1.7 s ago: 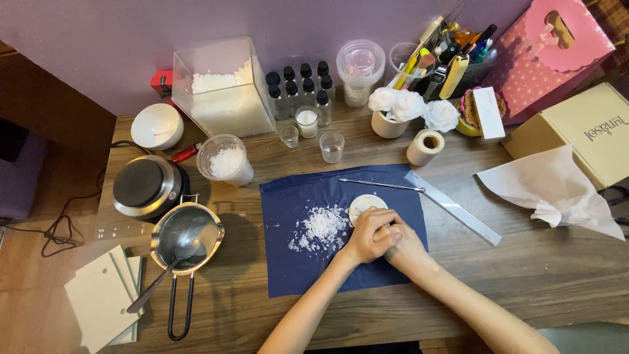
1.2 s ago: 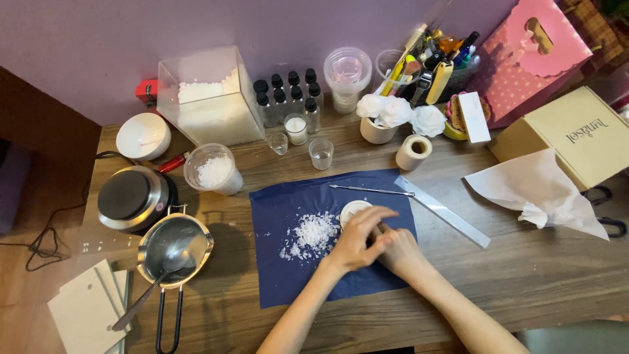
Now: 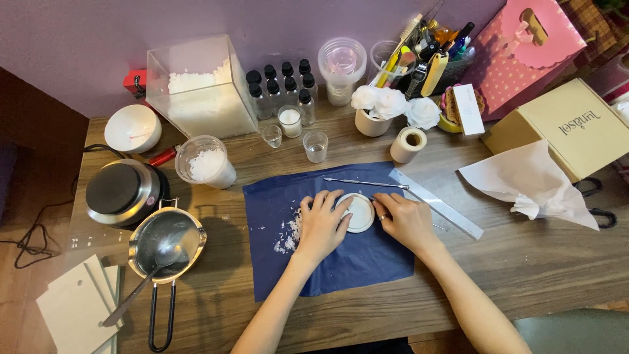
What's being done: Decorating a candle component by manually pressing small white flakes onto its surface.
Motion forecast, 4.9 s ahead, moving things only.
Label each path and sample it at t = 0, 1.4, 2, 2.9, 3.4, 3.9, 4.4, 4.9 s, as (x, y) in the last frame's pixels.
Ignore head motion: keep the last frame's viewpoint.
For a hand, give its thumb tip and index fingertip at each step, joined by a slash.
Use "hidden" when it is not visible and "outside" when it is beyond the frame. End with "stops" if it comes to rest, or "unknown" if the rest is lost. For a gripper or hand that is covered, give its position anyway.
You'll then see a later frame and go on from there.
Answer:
thin metal sculpting tool: (401, 213) (393, 216) (395, 216) (382, 225) (367, 224) (366, 225) (377, 224) (391, 217)
left hand: (347, 214)/(351, 199) (348, 215)/(344, 210) (346, 213)/(343, 211) (345, 213)/(343, 213) (345, 213)/(344, 214) (346, 215)/(344, 217) (343, 213)/(343, 212) (338, 211)/(342, 211)
right hand: (376, 204)/(376, 198) (371, 212)/(376, 215) (372, 213)/(380, 214) (379, 230)/(364, 218) (373, 230)/(363, 221) (367, 223)/(364, 222) (379, 229)/(366, 218) (370, 213)/(369, 216)

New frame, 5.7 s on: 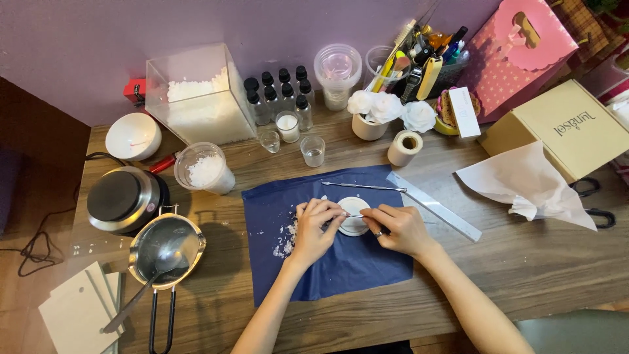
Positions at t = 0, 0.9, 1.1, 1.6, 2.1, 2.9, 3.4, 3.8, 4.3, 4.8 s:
small white wax petal: (349, 215) (308, 222) (309, 227) (311, 232) (313, 239) (315, 233) (317, 229) (313, 234) (306, 230) (308, 229)
left hand: (345, 216)/(346, 218) (306, 225)/(312, 229) (308, 228)/(313, 235) (313, 233)/(314, 248) (314, 237)/(318, 252) (317, 251)/(301, 264) (319, 243)/(316, 230) (315, 233)/(315, 235) (303, 230)/(306, 234) (308, 230)/(310, 232)
right hand: (367, 216)/(363, 216) (324, 235)/(312, 220) (326, 236)/(315, 226) (328, 240)/(314, 232) (323, 243)/(310, 238) (349, 250)/(319, 252) (342, 236)/(324, 232) (332, 238)/(316, 233) (339, 238)/(319, 234) (339, 236)/(319, 227)

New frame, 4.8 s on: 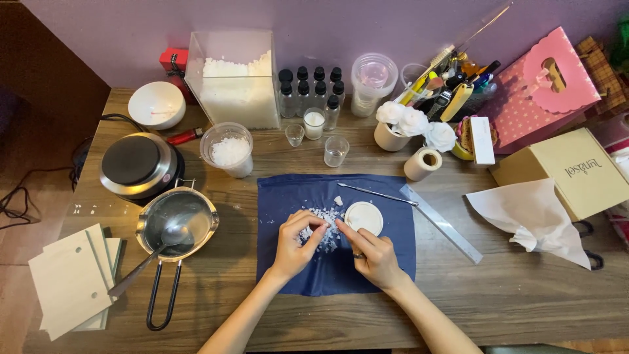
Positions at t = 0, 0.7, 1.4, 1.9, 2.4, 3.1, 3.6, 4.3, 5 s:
thin metal sculpting tool: hidden hidden hidden (385, 241) (389, 236) (380, 235) (382, 235) (373, 247) (377, 248)
left hand: (326, 225)/(328, 227) (327, 230)/(328, 235) (326, 236)/(324, 240) (316, 224)/(317, 229) (313, 224)/(323, 220) (331, 227)/(333, 219) (321, 216)/(328, 209) (330, 227)/(331, 219) (333, 232)/(329, 229)
right hand: (353, 236)/(336, 224) (341, 239)/(328, 228) (356, 254)/(333, 232) (358, 225)/(359, 215) (353, 227)/(357, 215) (355, 225)/(351, 208) (349, 227)/(344, 211) (348, 236)/(341, 230) (357, 237)/(346, 238)

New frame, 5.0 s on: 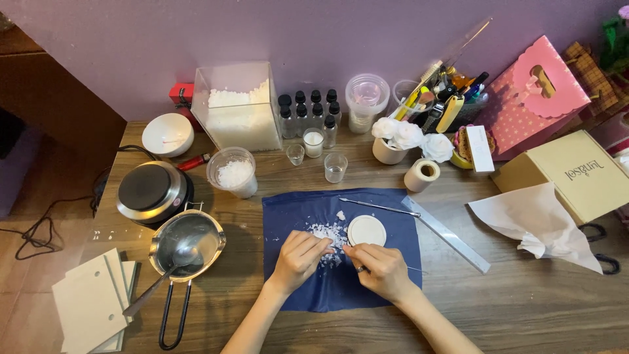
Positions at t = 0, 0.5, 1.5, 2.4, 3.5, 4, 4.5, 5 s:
left hand: (334, 247)/(329, 244) (334, 249)/(331, 246) (331, 252)/(335, 269) (329, 240)/(334, 240) (332, 245)/(334, 242) (332, 242)/(334, 242) (322, 239)/(333, 238) (329, 242)/(334, 234)
right hand: (358, 251)/(347, 252) (353, 253)/(352, 262) (366, 256)/(344, 253) (351, 251)/(341, 238) (349, 255)/(334, 242) (345, 251)/(335, 245) (352, 246)/(342, 230) (349, 252)/(333, 245)

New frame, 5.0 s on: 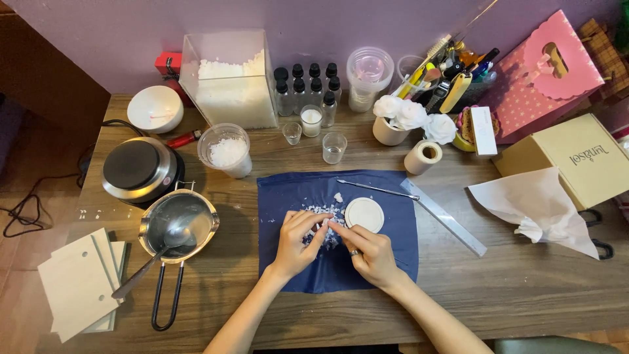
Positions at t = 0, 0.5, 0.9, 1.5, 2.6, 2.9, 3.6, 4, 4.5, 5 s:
left hand: (328, 225)/(333, 217) (330, 224)/(336, 217) (330, 225)/(333, 227) (332, 228)/(334, 230) (324, 229)/(333, 228) (325, 223)/(332, 224) (327, 221)/(333, 231) (335, 228)/(335, 225) (334, 232)/(332, 225) (333, 231)/(330, 224)
right hand: (348, 235)/(332, 228) (345, 230)/(338, 223) (347, 229)/(343, 231) (351, 232)/(345, 233) (339, 242)/(336, 241) (350, 232)/(345, 230) (344, 235)/(337, 234) (337, 239)/(348, 244) (336, 237)/(352, 248) (338, 236)/(346, 245)

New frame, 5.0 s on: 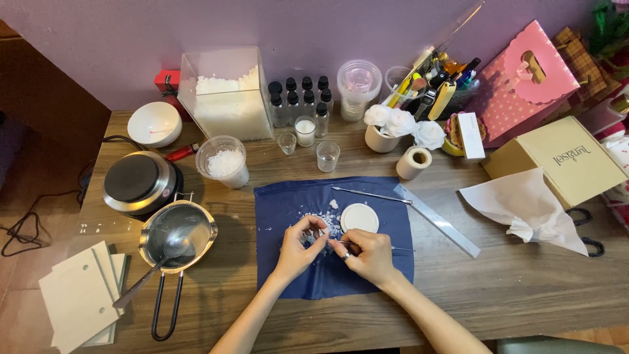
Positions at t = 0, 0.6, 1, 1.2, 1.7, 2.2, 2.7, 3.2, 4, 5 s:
left hand: (329, 237)/(325, 230) (330, 238)/(328, 231) (329, 232)/(329, 227) (330, 230)/(330, 227) (335, 239)/(332, 229) (329, 228)/(333, 221) (325, 227)/(330, 224) (327, 230)/(328, 226) (330, 237)/(327, 237) (319, 228)/(327, 225)
right hand: (333, 240)/(342, 249) (335, 237)/(334, 235) (339, 235)/(333, 227) (339, 236)/(330, 228) (339, 238)/(328, 230) (343, 235)/(335, 225) (337, 237)/(328, 226) (341, 236)/(330, 225) (337, 242)/(328, 238) (340, 239)/(331, 231)

